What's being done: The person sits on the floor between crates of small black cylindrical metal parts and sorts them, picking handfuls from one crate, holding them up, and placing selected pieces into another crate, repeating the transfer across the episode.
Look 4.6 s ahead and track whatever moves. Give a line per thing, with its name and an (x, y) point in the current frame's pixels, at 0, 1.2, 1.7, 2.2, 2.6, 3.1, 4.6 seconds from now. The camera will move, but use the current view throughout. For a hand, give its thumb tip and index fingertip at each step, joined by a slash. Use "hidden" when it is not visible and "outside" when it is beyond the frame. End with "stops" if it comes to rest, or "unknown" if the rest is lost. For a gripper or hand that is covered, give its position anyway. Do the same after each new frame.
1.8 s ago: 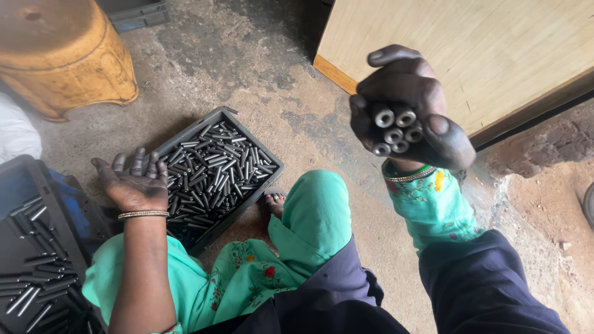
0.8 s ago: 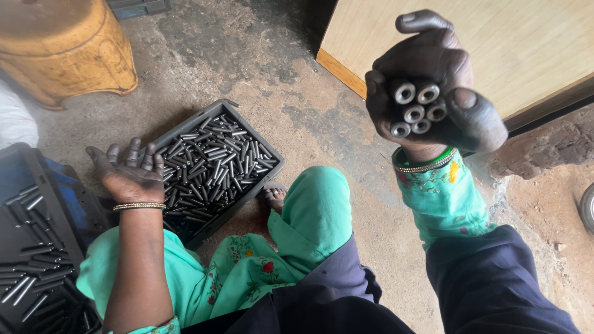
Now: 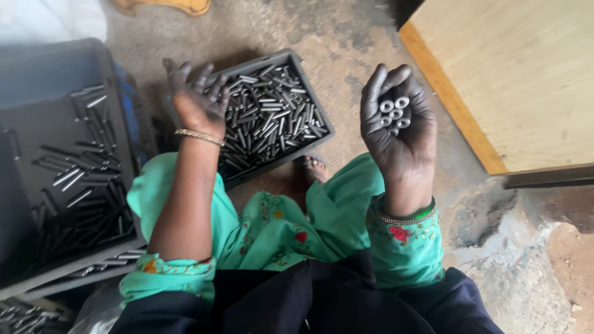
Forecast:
bunch of dark metal tubes: (395, 114) (316, 129) (280, 112) (290, 118) hidden hidden hidden
left hand: (166, 61)/(191, 63) (394, 248)/(408, 219) (421, 267)/(438, 224) (398, 264)/(417, 206) (356, 252)/(374, 182) (106, 125)/(90, 156) (135, 161)/(117, 158)
right hand: (414, 73)/(415, 72) (314, 107)/(316, 110) (278, 96)/(274, 99) (288, 100)/(283, 103) (318, 44)/(314, 46) (345, 41)/(341, 41) (328, 52)/(324, 48)

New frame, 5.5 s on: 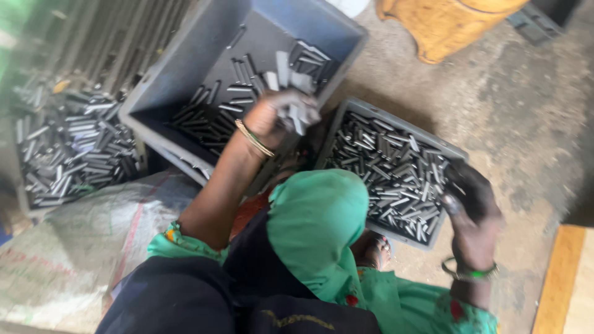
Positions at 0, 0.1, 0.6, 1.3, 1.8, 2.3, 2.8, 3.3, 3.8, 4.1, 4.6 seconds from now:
bunch of dark metal tubes: (291, 93) (353, 124) (430, 234) (423, 205) (416, 211) (421, 204) (409, 208) (420, 211) (441, 205) (449, 201) (490, 239)
left hand: (307, 102)/(311, 101) (365, 139)/(369, 137) (447, 227)/(449, 230) (432, 203)/(435, 197) (428, 207)/(429, 200) (427, 196)/(429, 187) (437, 192)/(412, 181) (456, 208)/(429, 189) (427, 146)/(436, 161) (403, 144)/(433, 161) (415, 134)/(439, 149)
right hand: (450, 195)/(465, 168) (465, 198)/(472, 159) (469, 230)/(433, 188) (397, 217)/(450, 171) (398, 225)/(438, 180) (412, 213)/(466, 173) (439, 197)/(404, 179) (443, 193)/(421, 177) (439, 198)/(457, 185) (427, 195)/(484, 191) (460, 209)/(536, 240)

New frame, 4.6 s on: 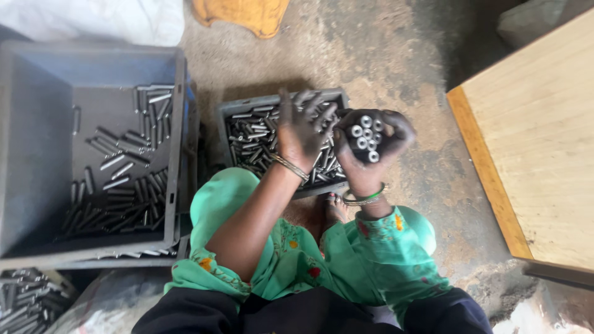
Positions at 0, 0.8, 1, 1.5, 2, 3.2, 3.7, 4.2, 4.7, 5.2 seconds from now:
bunch of dark metal tubes: (368, 136) (547, 248) (556, 251) outside outside (548, 204) (529, 214) (551, 201) (495, 132) (317, 183)
left hand: (276, 95)/(308, 94) (242, 82)/(251, 82) (241, 83)/(248, 82) (245, 84)/(245, 77) (247, 85)/(244, 79) (247, 85)/(243, 79) (251, 86)/(246, 78) (254, 87)/(248, 78) (258, 87)/(251, 79) (238, 76)/(235, 72)
right hand: (338, 129)/(390, 115) (509, 199)/(569, 201) (517, 208)/(579, 207) (552, 199)/outside (557, 203)/outside (512, 151)/(568, 154) (493, 165)/(572, 150) (505, 143)/(564, 147) (442, 117)/(496, 108) (312, 167)/(314, 165)

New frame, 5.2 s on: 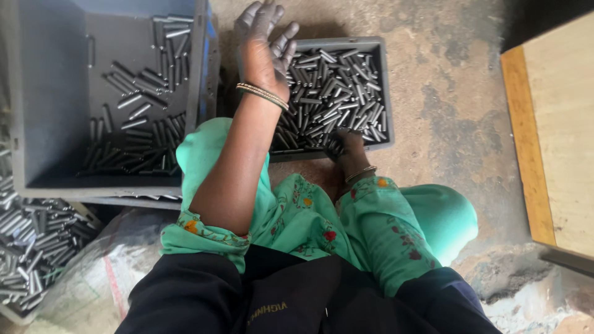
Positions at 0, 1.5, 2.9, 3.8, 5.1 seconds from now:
bunch of dark metal tubes: hidden hidden hidden (167, 113) (339, 113)
left hand: (268, 7)/(264, 4) (155, 44)/(120, 34) (208, 115)/(178, 111) (163, 96)/(166, 96) (353, 101)/(355, 85)
right hand: (336, 126)/(337, 124) (374, 86)/(376, 69) (369, 94)/(373, 79) (363, 94)/(365, 76) (333, 134)/(347, 63)

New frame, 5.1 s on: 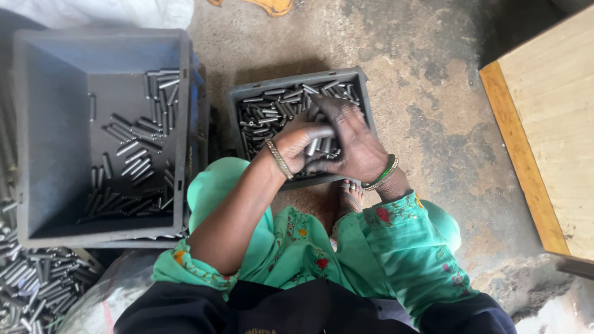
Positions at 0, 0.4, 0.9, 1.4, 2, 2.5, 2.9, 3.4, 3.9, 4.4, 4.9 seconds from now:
bunch of dark metal tubes: (321, 144) (321, 145) (323, 131) (336, 141) (347, 127) (345, 129) (378, 139) (553, 247) outside outside outside
left hand: (335, 131)/(336, 115) (335, 133)/(337, 120) (335, 127)/(332, 118) (326, 106)/(341, 130) (296, 78)/(323, 87) (275, 84)/(324, 71) (275, 66)/(311, 67) (239, 61)/(257, 61) (246, 62)/(247, 57) (254, 64)/(253, 55) (254, 63)/(250, 55)
right hand: (317, 165)/(320, 100) (315, 166)/(317, 106) (334, 128)/(348, 92) (332, 126)/(330, 121) (337, 123)/(346, 108) (311, 129)/(353, 108) (343, 123)/(402, 115) (475, 148)/outside (577, 182)/outside outside outside

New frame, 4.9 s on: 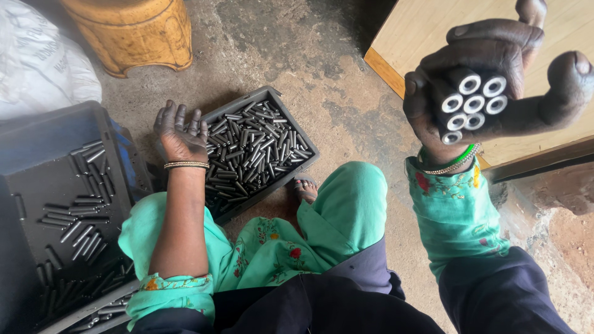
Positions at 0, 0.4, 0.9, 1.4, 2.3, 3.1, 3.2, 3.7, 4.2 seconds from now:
bunch of dark metal tubes: (473, 106) (485, 121) outside outside (310, 107) (298, 119) (296, 123) (302, 168) (299, 170)
left hand: (170, 106)/(166, 102) (169, 106)/(163, 104) (162, 109)/(154, 110) (159, 109)/(153, 110) (190, 105)/(182, 104) (180, 102)/(172, 102) (173, 98)/(166, 98) (172, 94)/(164, 97) (182, 96)/(171, 100)
right hand: (422, 62)/(529, 78) (444, 61)/(538, 73) (557, 67)/outside (574, 64)/outside (310, 78)/(312, 86) (296, 98)/(299, 99) (290, 110)/(293, 109) (295, 156)/(301, 154) (289, 162)/(296, 154)

